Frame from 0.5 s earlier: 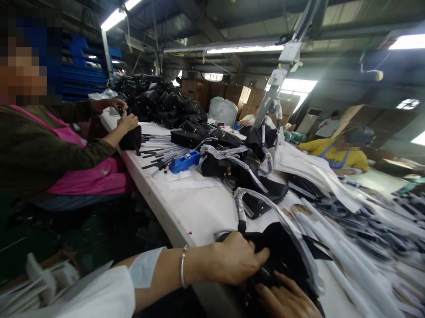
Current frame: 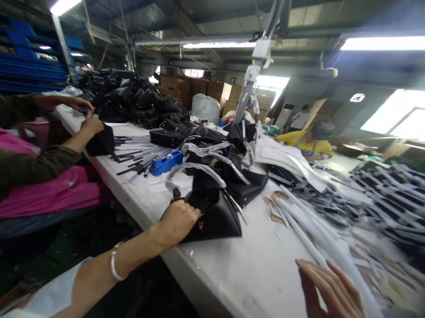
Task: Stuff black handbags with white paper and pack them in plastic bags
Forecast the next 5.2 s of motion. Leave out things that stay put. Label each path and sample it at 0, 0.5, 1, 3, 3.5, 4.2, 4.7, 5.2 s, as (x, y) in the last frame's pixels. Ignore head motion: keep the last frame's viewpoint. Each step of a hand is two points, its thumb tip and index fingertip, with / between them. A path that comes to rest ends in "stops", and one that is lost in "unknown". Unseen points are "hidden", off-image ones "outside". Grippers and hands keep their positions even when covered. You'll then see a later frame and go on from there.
black handbag with gold clasp: (207, 215) (166, 181) (168, 178) (185, 182) (189, 184) stops
black handbag with gold clasp: hidden hidden hidden (333, 190) (269, 283) (264, 275) (281, 273) (283, 271)
left hand: (192, 216)/(194, 220) (181, 167)/(180, 170) (182, 167)/(174, 160) (191, 187)/(202, 176) (233, 221)/(233, 220) (242, 234)/(230, 209) (238, 237)/(238, 207) (270, 263)/(281, 255)
right hand: (302, 278)/(297, 266) (279, 282)/(275, 270) (275, 257)/(275, 252) (354, 195)/(374, 187) outside (298, 267)/(300, 264) (332, 313)/(346, 293) (292, 311)/outside

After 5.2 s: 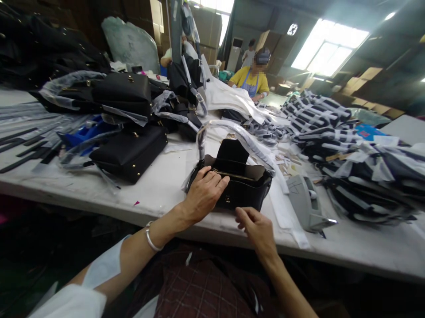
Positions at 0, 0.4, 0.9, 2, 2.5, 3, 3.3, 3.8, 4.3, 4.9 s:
black handbag with gold clasp: (231, 187) (229, 186) (229, 184) (222, 183) (228, 188) (226, 185) (230, 186) (225, 189) stops
left hand: (222, 187)/(229, 178) (221, 196)/(228, 189) (219, 194)/(225, 190) (212, 184)/(215, 186) (221, 167)/(223, 162) (217, 171)/(218, 169) (218, 194)/(224, 182) (208, 188)/(216, 188) (207, 196)/(221, 189) (226, 210)/(225, 184)
right hand: (238, 207)/(236, 214) (224, 199)/(223, 209) (224, 200)/(229, 207) (214, 171)/(211, 175) (237, 178)/(241, 176) (228, 202)/(226, 185) (238, 202)/(234, 189) (237, 202)/(233, 196) (238, 204)/(228, 193) (232, 203)/(226, 189)

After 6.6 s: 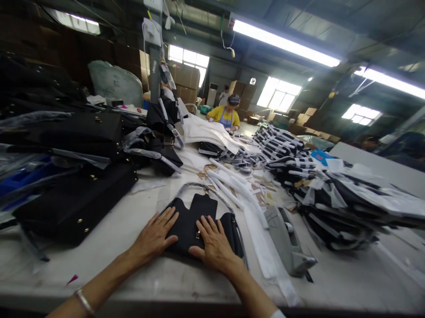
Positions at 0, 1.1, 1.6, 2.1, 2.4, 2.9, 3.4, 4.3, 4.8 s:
black handbag with gold clasp: (199, 231) (203, 234) (203, 234) (203, 234) (203, 234) (203, 234) (207, 244) stops
white paper sheet: hidden hidden (186, 159) (200, 144) (211, 188) (214, 219) (211, 226) (200, 235) (203, 237)
right hand: (189, 251)/(196, 223) (189, 165)/(192, 163) (194, 163)/(194, 164) (215, 144)/(215, 147) (239, 212)/(228, 203) (205, 240)/(204, 236) (208, 243)/(208, 247) (199, 275)/(196, 257) (198, 281)/(198, 249)

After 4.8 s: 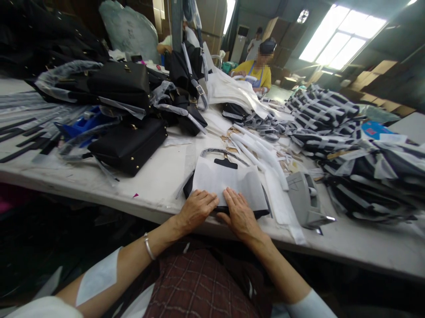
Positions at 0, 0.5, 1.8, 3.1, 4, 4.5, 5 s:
black handbag with gold clasp: (224, 192) (225, 191) (227, 195) (214, 191) (215, 191) (214, 190) (223, 192)
left hand: (215, 206)/(219, 201) (214, 207)/(217, 205) (223, 201)/(228, 199) (222, 201)/(230, 201) (224, 203)/(224, 195) (227, 200)/(228, 183) (230, 211)/(231, 188)
right hand: (221, 212)/(222, 192) (223, 211)/(222, 192) (227, 198)/(227, 199) (228, 198)/(227, 196) (226, 197)/(226, 189) (222, 198)/(225, 181) (223, 190)/(226, 174)

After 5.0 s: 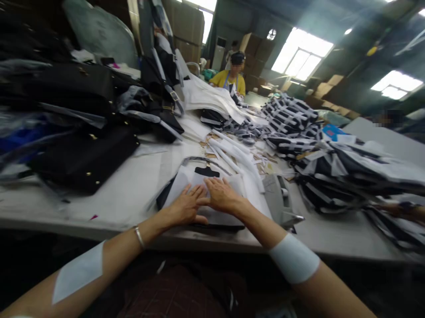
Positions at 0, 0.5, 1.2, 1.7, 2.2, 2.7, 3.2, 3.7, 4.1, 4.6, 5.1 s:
white paper sheet: (205, 193) (202, 196) (202, 201) (202, 203) (204, 204) (203, 204) (202, 204) (200, 206) (201, 202) stops
left hand: (205, 223)/(207, 197) (209, 207)/(206, 195) (202, 190)/(197, 184) (203, 185)/(194, 186) (203, 186)/(195, 186) (204, 183)/(194, 185) (194, 183)/(193, 179) (186, 184)/(194, 178) (187, 183)/(196, 182) (199, 211)/(201, 211) (204, 218)/(202, 213)
right hand: (196, 201)/(201, 182) (197, 208)/(199, 188) (205, 194)/(209, 184) (209, 187)/(215, 191) (211, 185)/(216, 191) (211, 185)/(223, 172) (216, 189)/(214, 186) (211, 198)/(205, 196) (206, 205)/(199, 203) (206, 204)/(201, 201) (206, 202)/(203, 200)

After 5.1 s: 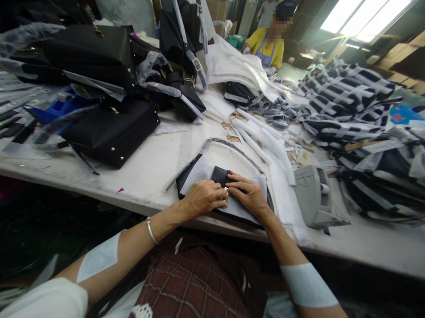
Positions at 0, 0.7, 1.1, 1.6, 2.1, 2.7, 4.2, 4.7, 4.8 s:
left hand: (226, 204)/(224, 199) (227, 200)/(225, 194) (226, 199)/(223, 197) (222, 217)/(226, 204) (222, 217)/(224, 205) (221, 216)/(224, 205) (222, 198)/(232, 181) (216, 205)/(232, 197) (215, 204)/(232, 199)
right hand: (230, 189)/(226, 186) (229, 187)/(226, 187) (228, 189)/(226, 190) (228, 191)/(224, 190) (227, 197)/(225, 199) (226, 196)/(225, 198) (240, 212)/(232, 191) (240, 210)/(230, 193) (236, 212)/(229, 194)

